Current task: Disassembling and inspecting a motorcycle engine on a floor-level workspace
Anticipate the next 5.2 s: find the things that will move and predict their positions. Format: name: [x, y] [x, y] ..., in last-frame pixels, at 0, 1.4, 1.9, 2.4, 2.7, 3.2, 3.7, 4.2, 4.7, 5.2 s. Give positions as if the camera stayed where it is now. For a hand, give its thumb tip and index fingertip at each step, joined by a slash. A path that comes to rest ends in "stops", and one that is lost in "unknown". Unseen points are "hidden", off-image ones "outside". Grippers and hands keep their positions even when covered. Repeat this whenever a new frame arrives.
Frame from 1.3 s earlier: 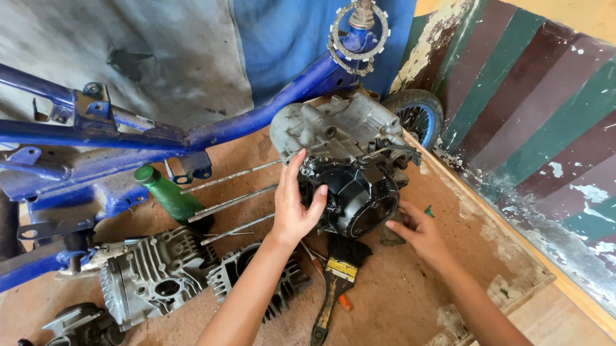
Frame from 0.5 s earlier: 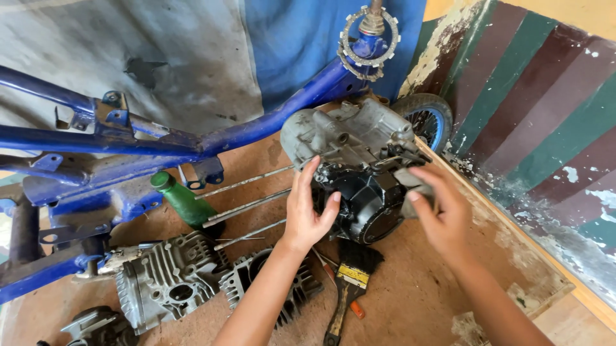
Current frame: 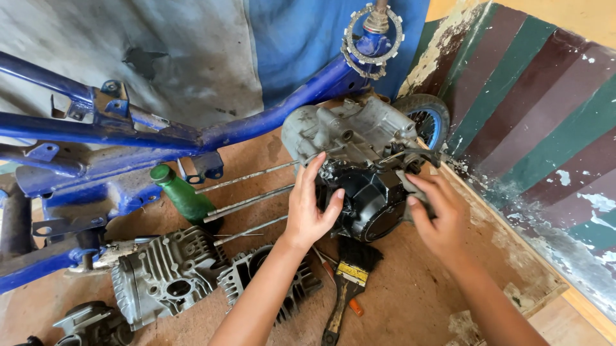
grey and black motorcycle engine crankcase: [354, 167] [347, 164] [349, 161] [345, 159] [338, 159] [341, 157] stops
small grey rag: [414, 193] [362, 153] [376, 133] [330, 115] [360, 132] [373, 150] [383, 153] [381, 143] [342, 117] [342, 111]
left hand: [342, 191]/[324, 155] [343, 196]/[293, 152] [337, 176]/[293, 124] [356, 185]/[295, 128] [352, 183]/[299, 129] [350, 178]/[305, 131] [353, 181]/[309, 132] [353, 184]/[310, 133] stops
right hand: [409, 194]/[407, 176] [374, 157]/[355, 146] [395, 137]/[373, 127] [339, 122]/[331, 108] [364, 136]/[351, 125] [387, 158]/[370, 148] [399, 150]/[383, 149] [393, 146]/[393, 148] [352, 119]/[342, 114] [356, 122]/[344, 119]

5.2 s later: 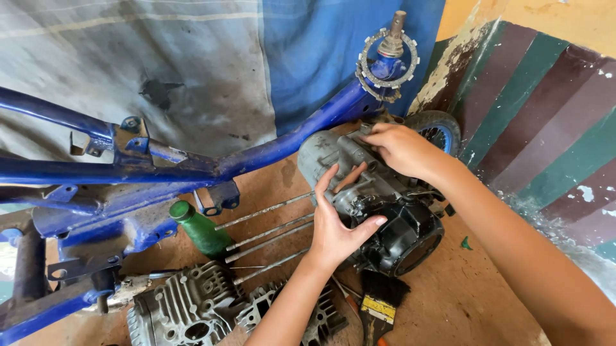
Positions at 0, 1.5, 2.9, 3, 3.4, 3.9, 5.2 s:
grey and black motorcycle engine crankcase: [372, 191] [374, 191] [382, 190] stops
small grey rag: [364, 137] [398, 142] [449, 176] [451, 177] [456, 184] [458, 180] [445, 192]
left hand: [389, 222]/[337, 167] [389, 221]/[339, 169] [387, 218]/[341, 171] [387, 217]/[341, 170] [382, 216]/[339, 173] [383, 215]/[340, 171] [376, 217]/[335, 175]
right hand: [378, 148]/[365, 145] [416, 147]/[410, 144] [441, 184]/[441, 164] [441, 186]/[444, 168] [444, 179]/[446, 166] [445, 178]/[443, 167] [444, 195]/[438, 183]

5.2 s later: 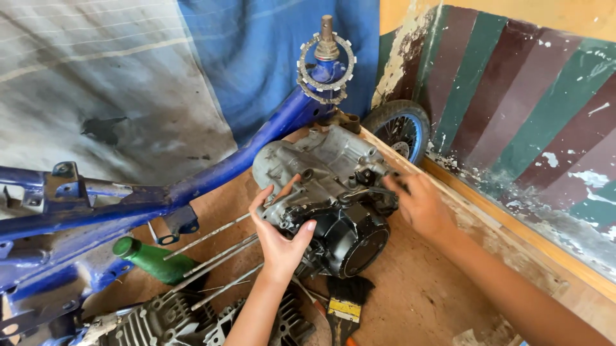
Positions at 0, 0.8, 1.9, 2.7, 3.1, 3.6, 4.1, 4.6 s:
small grey rag: [397, 184] [405, 164] [411, 191] [420, 175] [417, 184] [405, 176] [418, 163] [392, 160]
right hand: [396, 186]/[388, 176] [408, 161]/[400, 146] [407, 195]/[406, 184] [420, 174]/[418, 165] [417, 184]/[420, 175] [396, 184]/[399, 169] [414, 162]/[416, 151] [384, 155]/[378, 152]

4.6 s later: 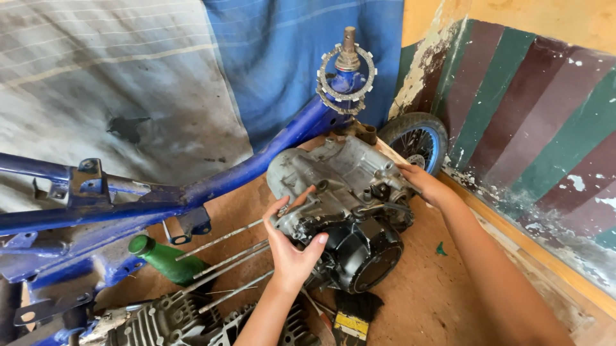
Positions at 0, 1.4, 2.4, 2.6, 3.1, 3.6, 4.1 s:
small grey rag: [408, 176] [420, 186] [433, 190] [428, 173] [415, 182] [411, 183] [419, 170]
right hand: [400, 170]/[394, 166] [419, 189]/[412, 178] [440, 193]/[426, 184] [429, 174]/[423, 159] [414, 183]/[407, 167] [409, 179]/[405, 166] [418, 163]/[427, 148]

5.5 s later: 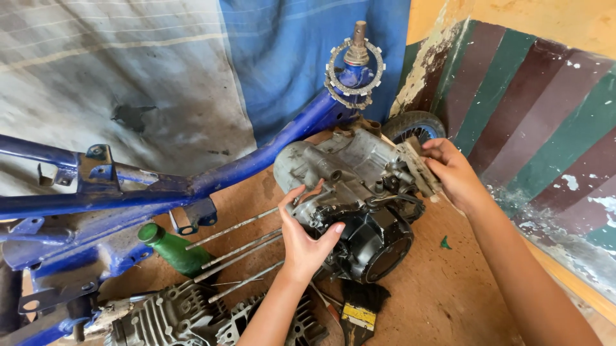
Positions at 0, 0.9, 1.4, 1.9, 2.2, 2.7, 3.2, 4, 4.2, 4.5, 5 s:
small grey rag: [418, 167] [411, 174] [420, 176] [414, 165] [410, 170] [413, 170] [415, 169] [420, 170] [421, 173] [423, 178] [428, 174]
right hand: [426, 164]/[423, 146] [420, 172]/[407, 164] [429, 173]/[413, 164] [411, 164]/[409, 153] [403, 165]/[406, 157] [402, 166]/[408, 155] [407, 160]/[407, 161] [411, 164]/[409, 167] [414, 171]/[410, 171] [411, 172]/[408, 167] [421, 172]/[421, 165]

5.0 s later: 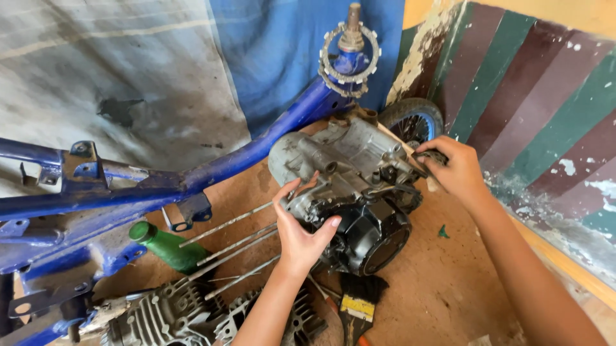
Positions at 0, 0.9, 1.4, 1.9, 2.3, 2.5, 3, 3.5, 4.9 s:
grey and black motorcycle engine crankcase: [343, 190] [343, 190] [344, 191] [344, 189] [347, 195] [349, 196] [353, 202] [353, 194] [334, 195]
small grey rag: [428, 162] [444, 168] [437, 175] [426, 185] [425, 195] [423, 195] [423, 212] [422, 214] hidden
left hand: [341, 220]/[298, 184] [338, 218]/[296, 184] [341, 219]/[298, 184] [342, 217]/[299, 183] [343, 215]/[298, 182] [343, 214]/[300, 182] [346, 217]/[303, 185] [341, 229]/[300, 198] [335, 235]/[300, 202]
right hand: [421, 161]/[420, 153] [440, 154]/[439, 141] [432, 167]/[439, 152] [415, 192]/[425, 176] [425, 206]/[421, 191] [420, 200]/[419, 184] [417, 219]/[414, 201] [421, 213]/[408, 199] [362, 231]/[357, 231]

